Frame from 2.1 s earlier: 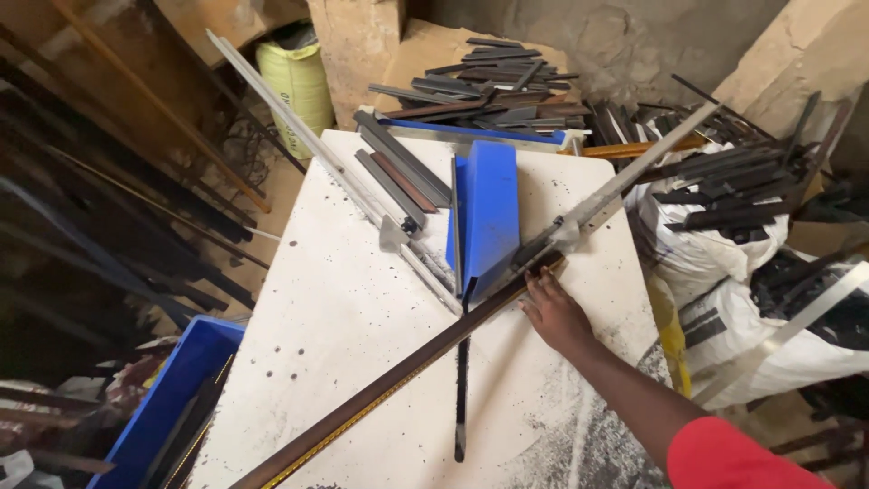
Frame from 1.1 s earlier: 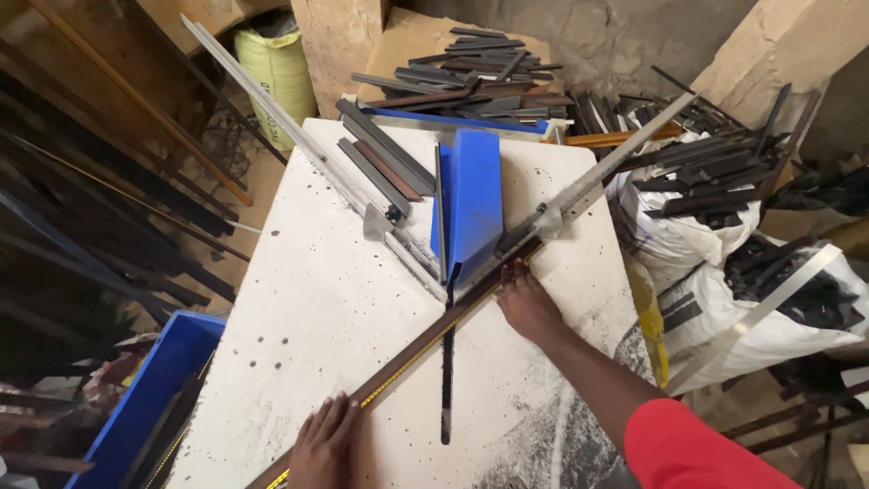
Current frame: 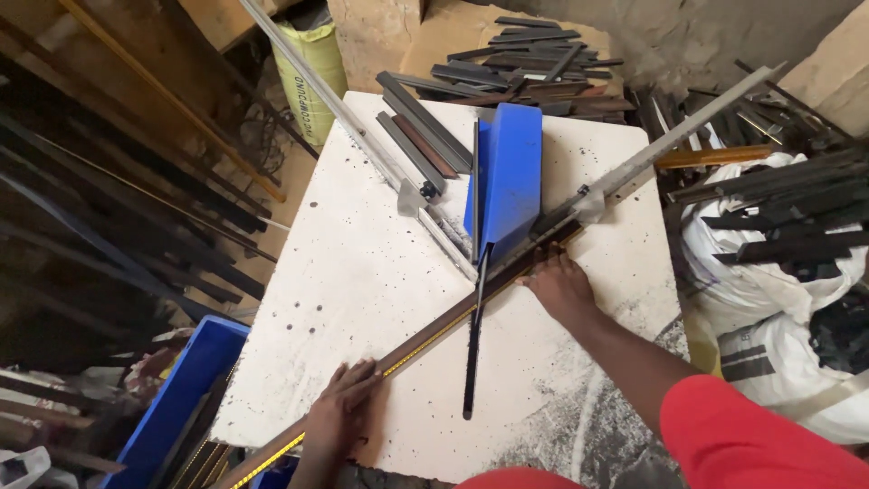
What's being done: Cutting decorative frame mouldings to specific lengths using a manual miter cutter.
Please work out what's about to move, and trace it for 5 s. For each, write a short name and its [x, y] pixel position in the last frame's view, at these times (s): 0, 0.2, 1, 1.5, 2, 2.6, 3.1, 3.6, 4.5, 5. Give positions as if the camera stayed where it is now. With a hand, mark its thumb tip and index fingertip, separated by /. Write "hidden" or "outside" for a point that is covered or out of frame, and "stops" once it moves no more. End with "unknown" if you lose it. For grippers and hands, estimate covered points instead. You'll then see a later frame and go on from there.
long brown moulding with gold trim: [407, 350] [408, 352] [439, 365] [436, 342] [412, 347] [379, 379] [446, 353] [441, 332] [384, 377] [446, 364]
short brown moulding piece: hidden hidden hidden hidden hidden [561, 325] [577, 356] stops
short brown moulding piece: hidden hidden hidden hidden hidden hidden hidden hidden [550, 315] [566, 364]
left hand: [363, 396]/[378, 369] [363, 398]/[377, 372] [431, 395]/[444, 370] [349, 418]/[343, 405] [347, 406]/[358, 386] [355, 411]/[362, 391] [418, 390]/[420, 369] unknown
right hand: [521, 282]/[544, 258] [521, 286]/[544, 256] [500, 337]/[513, 301] [519, 293]/[535, 261] [519, 279]/[540, 249] [533, 341]/[540, 312] [512, 324]/[527, 293] [522, 285]/[544, 257] [528, 327]/[532, 296] [503, 344]/[521, 307]

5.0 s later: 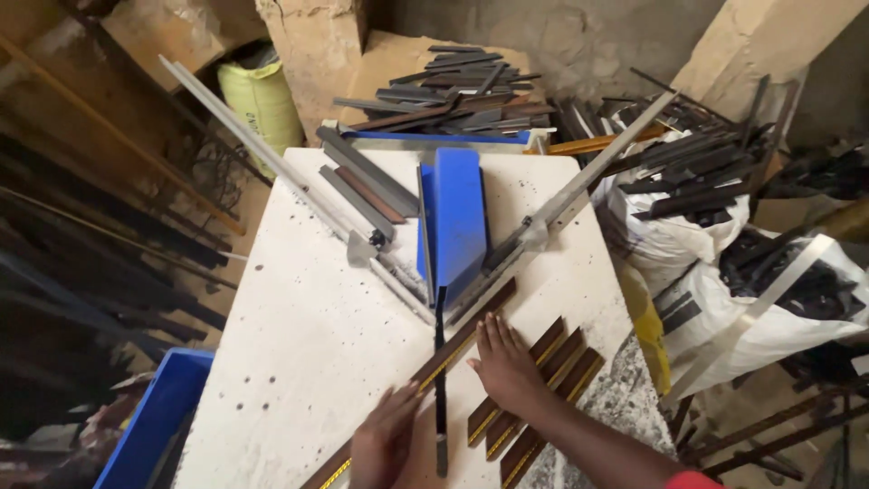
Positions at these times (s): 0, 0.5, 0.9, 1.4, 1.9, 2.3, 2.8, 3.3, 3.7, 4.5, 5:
long brown moulding with gold trim: [414, 387] [413, 361] [382, 379] [346, 415] [401, 409] [414, 375] [388, 378] [365, 399] [363, 415] [408, 371] [380, 380]
short brown moulding piece: hidden hidden hidden [498, 311] [513, 385] stops
short brown moulding piece: hidden hidden hidden hidden hidden hidden hidden [495, 285] [515, 353] [515, 371] [515, 371]
left hand: [409, 419]/[419, 395] [332, 452]/[338, 424] [333, 438]/[343, 411] [335, 439]/[344, 418] [405, 435]/[415, 406] [340, 473]/[342, 442] [330, 441]/[342, 417] [337, 436]/[346, 416] [352, 437]/[359, 420] [336, 456]/[336, 426] [343, 428]/[343, 408]
right hand: [469, 360]/[483, 321] [485, 306]/[504, 272] [483, 297]/[505, 271] [487, 322]/[492, 285] [461, 384]/[474, 343] [490, 313]/[504, 283] [483, 302]/[508, 270] [488, 303]/[502, 269] [500, 349]/[514, 324] [479, 310]/[496, 276] [478, 300]/[501, 265]

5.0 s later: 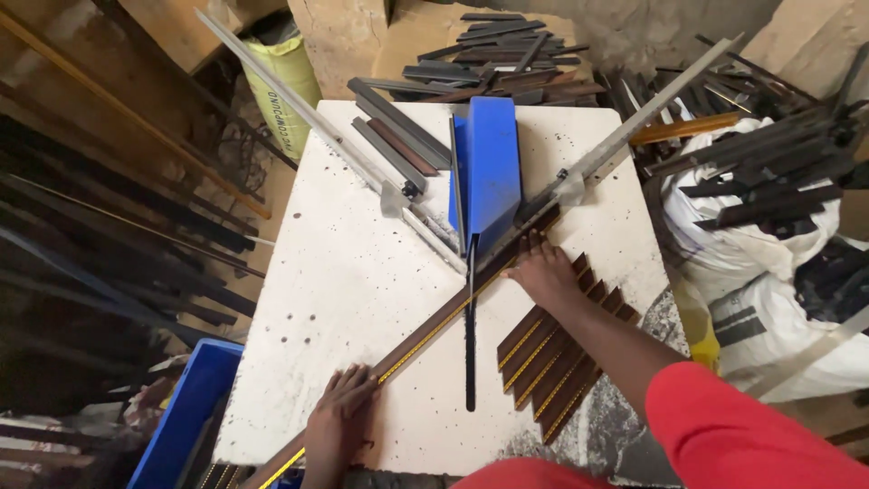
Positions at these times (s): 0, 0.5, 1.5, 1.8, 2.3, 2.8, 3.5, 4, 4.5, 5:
long brown moulding with gold trim: [407, 349] [380, 378] [425, 344] [409, 350] [372, 383] [421, 363] [417, 352] [404, 360] [399, 380] [440, 350]
short brown moulding piece: hidden [526, 291] [550, 325] stops
short brown moulding piece: hidden hidden hidden hidden [519, 277] [559, 328] stops
left hand: [372, 392]/[372, 373] [369, 400]/[370, 384] [367, 428]/[369, 388] [363, 402]/[371, 380] [365, 399]/[372, 380] [434, 353]/[437, 338] [365, 412]/[377, 381] [375, 399]/[381, 379] [412, 381]/[416, 364] [396, 402]/[400, 381]
right hand: [504, 273]/[527, 238] [507, 320]/[515, 285] [507, 282]/[529, 243] [504, 277]/[531, 247] [509, 299]/[518, 269] [489, 327]/[501, 291] [507, 284]/[534, 248] [507, 281]/[534, 245] [517, 326]/[526, 299] [527, 289]/[536, 260]

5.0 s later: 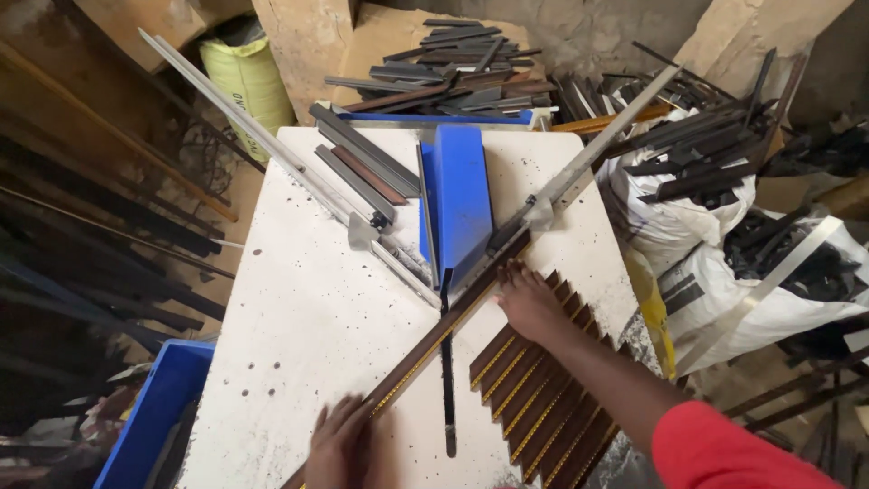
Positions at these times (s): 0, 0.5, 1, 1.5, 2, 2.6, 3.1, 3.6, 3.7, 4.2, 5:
long brown moulding with gold trim: [410, 364] [386, 372] [343, 412] [398, 382] [413, 355] [417, 346] [384, 384] [461, 317] [474, 298] [481, 287] [491, 323]
short brown moulding piece: hidden hidden [496, 281] [519, 327] stops
left hand: [366, 422]/[370, 399] [343, 430]/[353, 401] [352, 424]/[355, 399] [410, 363]/[410, 349] [352, 440]/[365, 400] [366, 414]/[369, 396] [377, 405]/[380, 386] [363, 358]/[364, 341] [338, 379]/[338, 361] [296, 404]/[287, 383] [306, 406]/[277, 378]
right hand: [497, 297]/[505, 267] [485, 291]/[510, 265] [482, 303]/[499, 273] [461, 338]/[472, 301] [485, 300]/[508, 263] [487, 289]/[508, 253] [577, 346]/[538, 324] [481, 313]/[489, 287] [493, 299]/[500, 280] [490, 299]/[517, 282] [547, 285]/[527, 274]

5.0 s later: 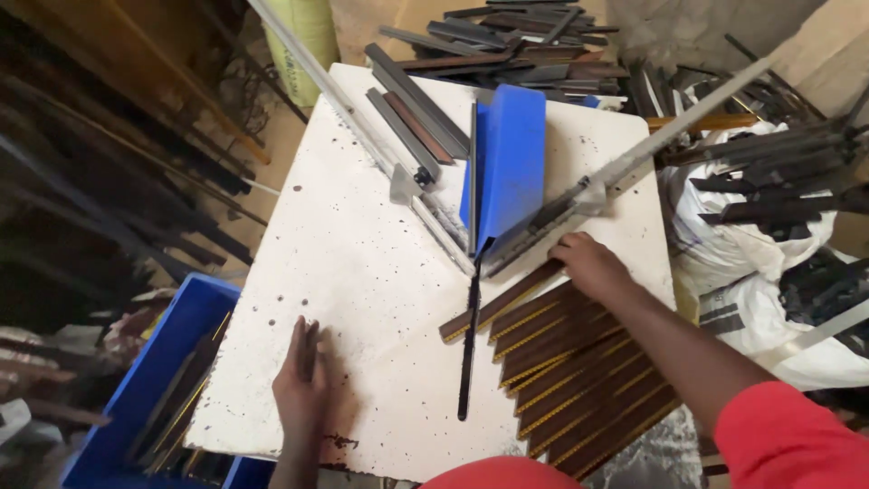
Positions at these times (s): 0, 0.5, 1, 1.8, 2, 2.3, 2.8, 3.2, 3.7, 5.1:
long brown moulding with gold trim: [505, 299] [425, 276] [418, 263] [427, 253] [423, 251] [422, 250] [423, 246] [431, 252] [435, 252] [310, 307]
short brown moulding piece: [542, 306] [542, 306] [542, 306] [542, 306] [542, 306] [535, 296] [506, 286] [557, 294] [756, 223] [422, 280]
left hand: [317, 350]/[293, 320] [442, 336]/[444, 326] [443, 286]/[432, 257] [441, 264]/[419, 220] [440, 261]/[419, 219] [443, 276]/[419, 224] [444, 275]/[421, 225] [445, 277]/[420, 224] [447, 271]/[422, 220] [429, 287]/[407, 261]
right hand: [568, 268]/[549, 255] [491, 299]/[489, 272] [574, 359]/[572, 345] [614, 359]/[610, 340] [593, 321]/[587, 303] [581, 278]/[568, 257] [578, 289]/[562, 274] [630, 290]/[612, 281] [751, 320]/[765, 294] [493, 337]/[497, 303]

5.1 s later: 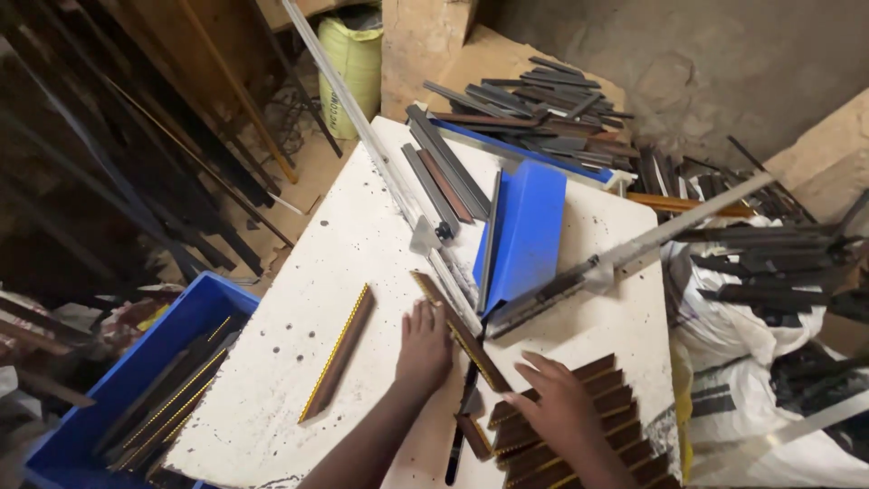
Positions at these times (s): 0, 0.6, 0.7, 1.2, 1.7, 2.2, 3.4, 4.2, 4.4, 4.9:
long brown moulding with gold trim: [337, 353] [337, 353] [337, 353] [337, 353] [323, 386] [309, 419] stops
short brown moulding piece: [561, 407] [561, 407] [561, 407] [561, 407] [561, 407] [561, 407] [574, 408] [489, 375] [455, 347] [463, 318]
short brown moulding piece: [554, 390] [554, 390] [554, 390] [554, 390] [564, 400] [462, 351] [456, 296] [348, 357] [354, 361] [354, 361]
short brown moulding piece: [460, 333] [465, 305] [467, 310] [460, 306] [342, 417] [330, 444] stops
left hand: [452, 334]/[434, 304] [455, 317]/[449, 271] [461, 318]/[447, 267] [458, 304]/[446, 248] [366, 378]/[372, 357] [460, 367]/[445, 331] [457, 312]/[446, 261] [409, 373]/[396, 340] [451, 357]/[441, 321] [444, 317]/[455, 284]
right hand: [511, 399]/[519, 364] [644, 467]/[647, 436] [644, 459]/[649, 424] [616, 437]/[617, 408] [612, 384]/[607, 367] [530, 386]/[523, 370] [631, 412]/[619, 385] [547, 399]/[548, 374] [518, 399]/[523, 373] [667, 477]/[671, 453]

